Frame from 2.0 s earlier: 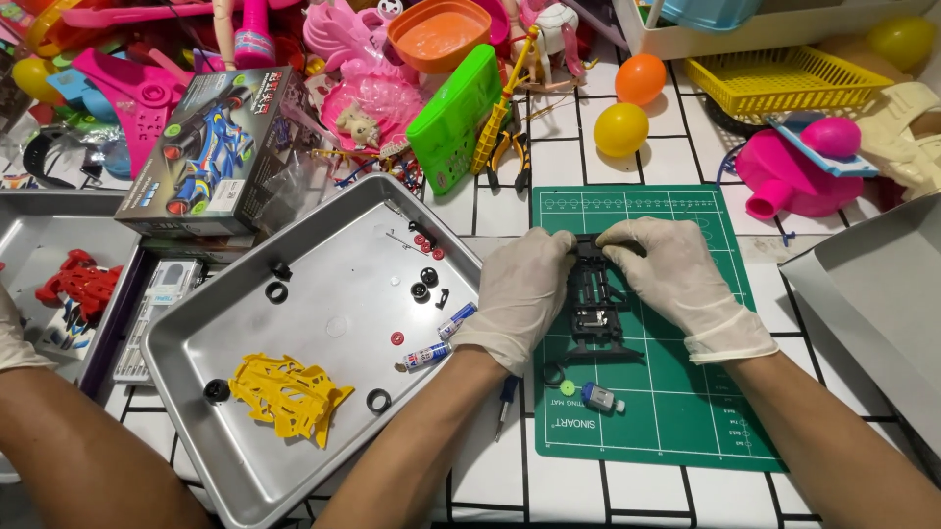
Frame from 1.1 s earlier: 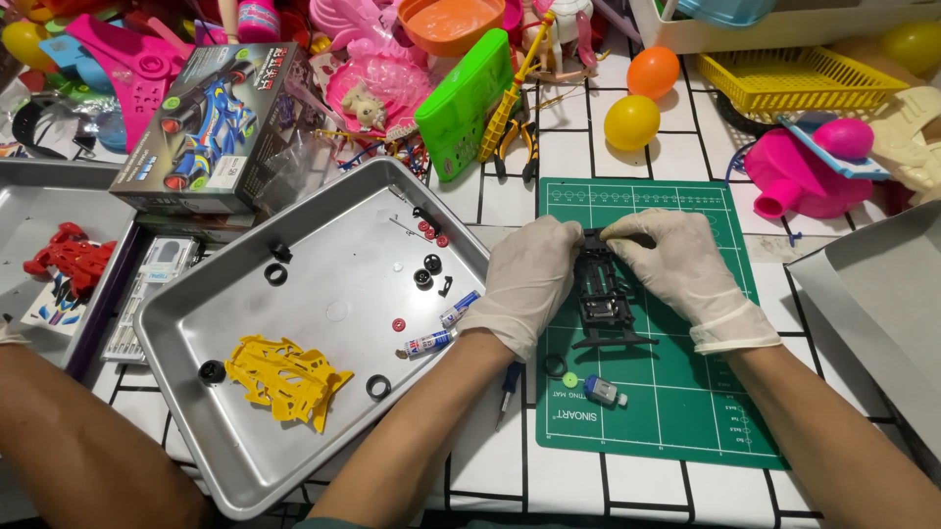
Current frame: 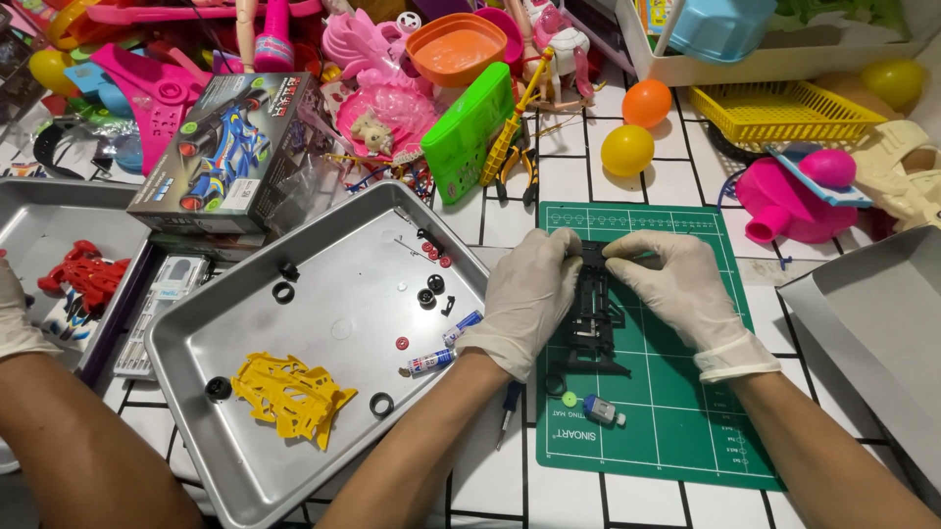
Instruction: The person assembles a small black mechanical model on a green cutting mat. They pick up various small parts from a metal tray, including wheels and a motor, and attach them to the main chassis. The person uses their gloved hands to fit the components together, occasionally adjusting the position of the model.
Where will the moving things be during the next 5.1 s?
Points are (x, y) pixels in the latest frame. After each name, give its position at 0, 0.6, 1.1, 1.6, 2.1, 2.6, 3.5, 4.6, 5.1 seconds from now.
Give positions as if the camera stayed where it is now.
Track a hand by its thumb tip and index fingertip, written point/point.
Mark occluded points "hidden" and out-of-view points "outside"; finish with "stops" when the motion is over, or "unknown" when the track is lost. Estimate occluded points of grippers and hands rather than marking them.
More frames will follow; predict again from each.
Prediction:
black model car chassis: (591, 312) (600, 292) (591, 292) (591, 295) (591, 290) (595, 291) (597, 294) (593, 303) (585, 297)
left hand: (575, 265)/(576, 255) (585, 243)/(553, 193) (577, 245)/(558, 199) (574, 251)/(565, 215) (574, 243)/(563, 207) (573, 248)/(570, 209) (575, 249)/(577, 220) (567, 260)/(568, 254) (548, 245)/(555, 247)
right hand: (607, 266)/(603, 246) (607, 242)/(624, 221) (602, 247)/(626, 229) (605, 251)/(644, 248) (608, 247)/(642, 248) (609, 246)/(641, 247) (591, 266)/(605, 248) (598, 275)/(597, 256) (613, 247)/(611, 227)

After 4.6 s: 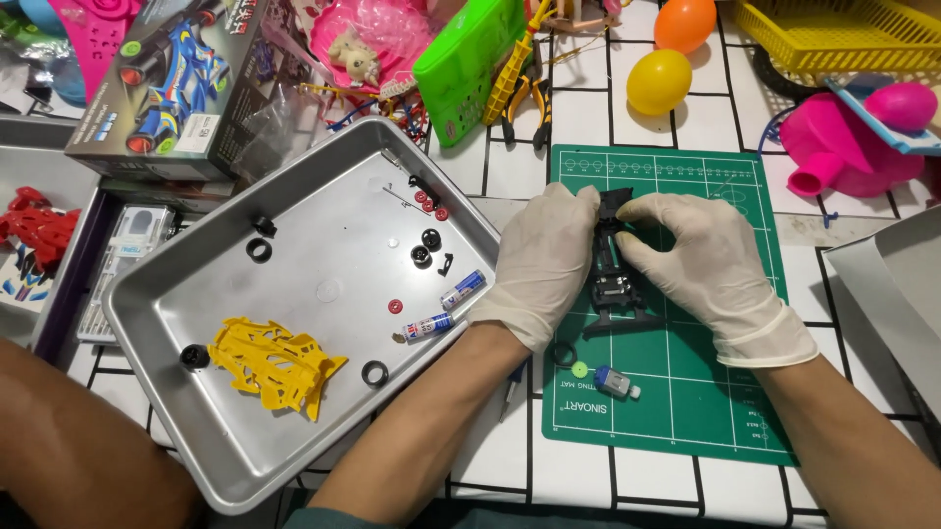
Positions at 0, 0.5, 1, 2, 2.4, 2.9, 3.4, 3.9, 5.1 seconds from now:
small blue and silver motor: (615, 384) (615, 384) (615, 384) (615, 384) (615, 384) (617, 378) (611, 375) (631, 282) (626, 269)
left hand: (586, 213)/(587, 207) (568, 198)/(577, 200) (518, 185)/(490, 208) (550, 252)/(541, 254) (552, 247)/(530, 252) (565, 258)/(547, 259) (574, 268)/(557, 264) (618, 301)/(606, 274) (612, 282)/(601, 262)
right hand: (621, 232)/(622, 210) (646, 202)/(648, 178) (734, 159)/(736, 132) (738, 158)/(744, 127) (732, 160)/(736, 140) (631, 413)/(635, 356) (623, 385)/(638, 371) (641, 298)/(648, 273) (640, 293)/(639, 266)

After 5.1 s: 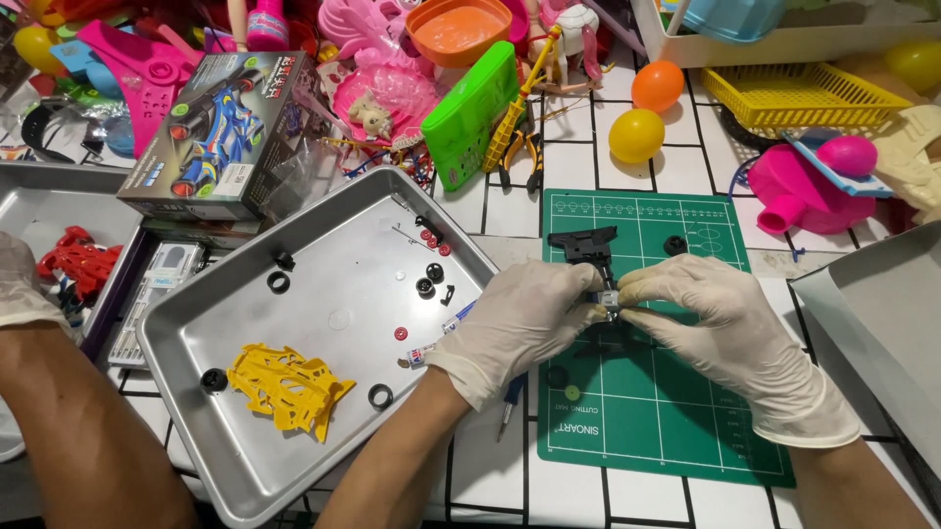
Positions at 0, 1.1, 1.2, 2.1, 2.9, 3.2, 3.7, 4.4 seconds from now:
small blue and silver motor: (609, 300) (596, 308) (595, 308) (595, 314) hidden hidden hidden hidden
left hand: (598, 312)/(587, 294) (577, 343)/(578, 290) (572, 333)/(578, 290) (578, 331)/(587, 306) (581, 309)/(586, 305) (577, 304)/(583, 309) stops
right hand: (622, 320)/(619, 296) (614, 314)/(601, 301) (616, 314)/(602, 302) (614, 317)/(597, 307) (609, 323)/(597, 319) stops

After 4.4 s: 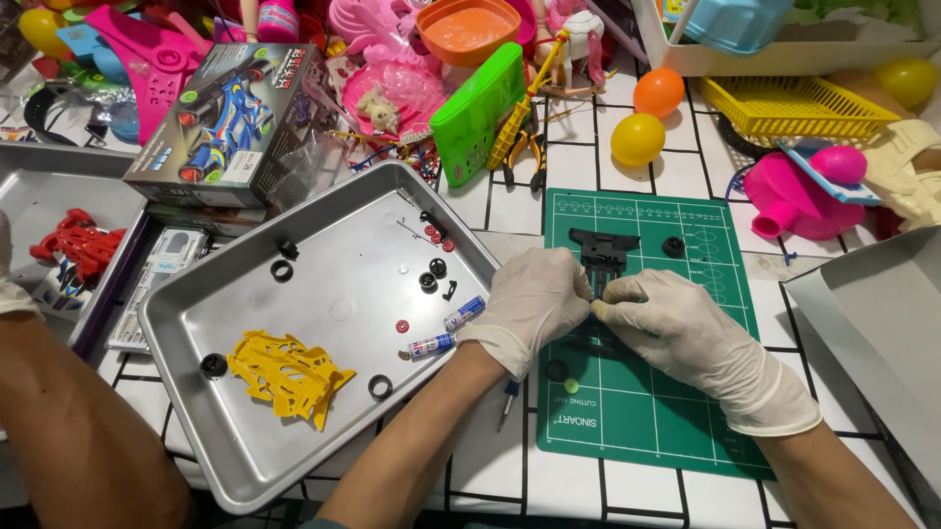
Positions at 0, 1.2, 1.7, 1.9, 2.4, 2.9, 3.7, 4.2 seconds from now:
left hand: (576, 300)/(584, 298) (601, 309)/(602, 299) (601, 312)/(597, 303) (604, 314)/(600, 295) (592, 308)/(589, 301) (595, 303)/(588, 302) (605, 325)/(599, 307) (600, 320)/(601, 315)
right hand: (611, 320)/(596, 321) (615, 312)/(607, 305) (614, 316)/(608, 310) (620, 308)/(606, 304) (606, 320)/(601, 312) (610, 324)/(608, 320) (624, 325)/(623, 312) (620, 316)/(612, 314)

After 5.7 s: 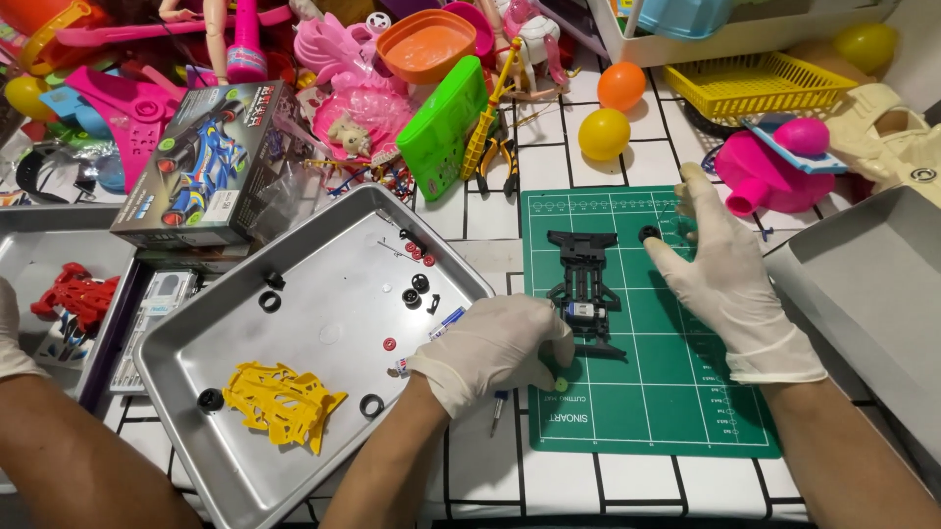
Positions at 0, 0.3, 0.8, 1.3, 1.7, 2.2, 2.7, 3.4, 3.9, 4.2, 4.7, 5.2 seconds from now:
black model car chassis: (585, 292) (585, 292) (585, 292) (585, 292) (585, 292) (585, 292) (570, 278) (564, 263) stops
black wheel with metal axle: (650, 235) (650, 235) (650, 235) (635, 249) (644, 248) (635, 258) (625, 268) (629, 306) (623, 307) (622, 310) (612, 315) (609, 316)
left hand: (545, 393)/(565, 370) (540, 392)/(559, 375) (551, 328)/(551, 312) (440, 290)/(456, 290) (430, 283)/(444, 279) (546, 384)/(549, 380) (568, 311)/(584, 290) (592, 308)/(583, 310) (592, 302)/(589, 304) (592, 310)/(586, 318) (585, 310)/(580, 316) (582, 306)/(577, 306)
right hand: (649, 241)/(689, 163) (650, 245)/(665, 177) (643, 241)/(644, 195) (642, 237)/(645, 192) (649, 240)/(640, 216) (652, 260)/(637, 239) (643, 285)/(632, 264) (644, 303)/(642, 299) (637, 304)/(635, 306) (636, 308)/(633, 305) (634, 313)/(632, 319) (628, 317)/(624, 317)

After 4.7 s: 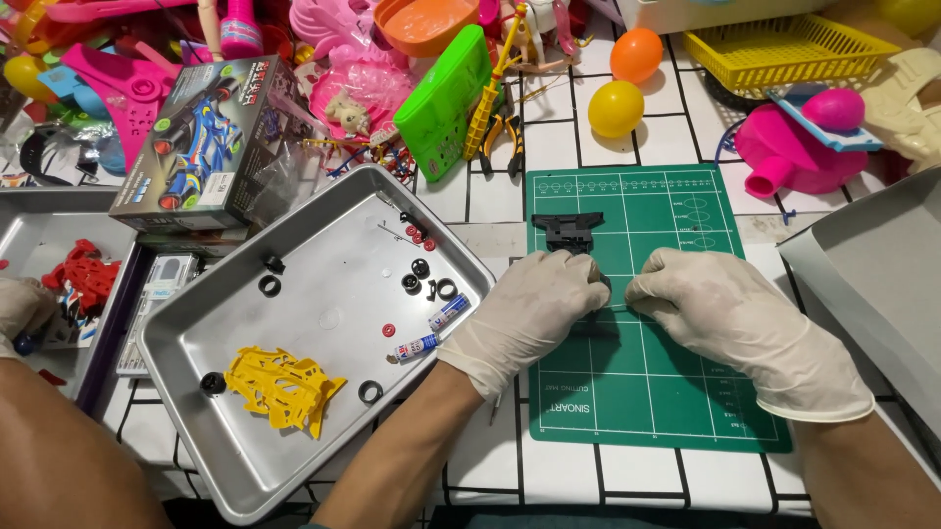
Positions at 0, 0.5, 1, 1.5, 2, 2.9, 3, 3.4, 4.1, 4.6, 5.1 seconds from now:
black wheel with metal axle: (619, 306) (616, 307) (615, 307) (614, 307) (607, 309) (610, 305) (608, 306) (605, 293) hidden hidden hidden
left hand: (591, 301)/(586, 307) (588, 296)/(583, 297) (584, 299)/(584, 299) (581, 299)/(579, 298) (556, 308)/(570, 301) (573, 310)/(589, 299) (568, 306)/(582, 296) (571, 309)/(587, 302) (567, 306)/(584, 301) stops
right hand: (643, 304)/(640, 310) (636, 308)/(632, 307) (632, 309)/(633, 307) (636, 308)/(633, 306) (623, 310)/(629, 308) (631, 297)/(624, 302) (630, 297)/(626, 303) (628, 299)/(618, 301) (623, 299)/(612, 300) (614, 297)/(605, 300) (604, 293)/(600, 299)

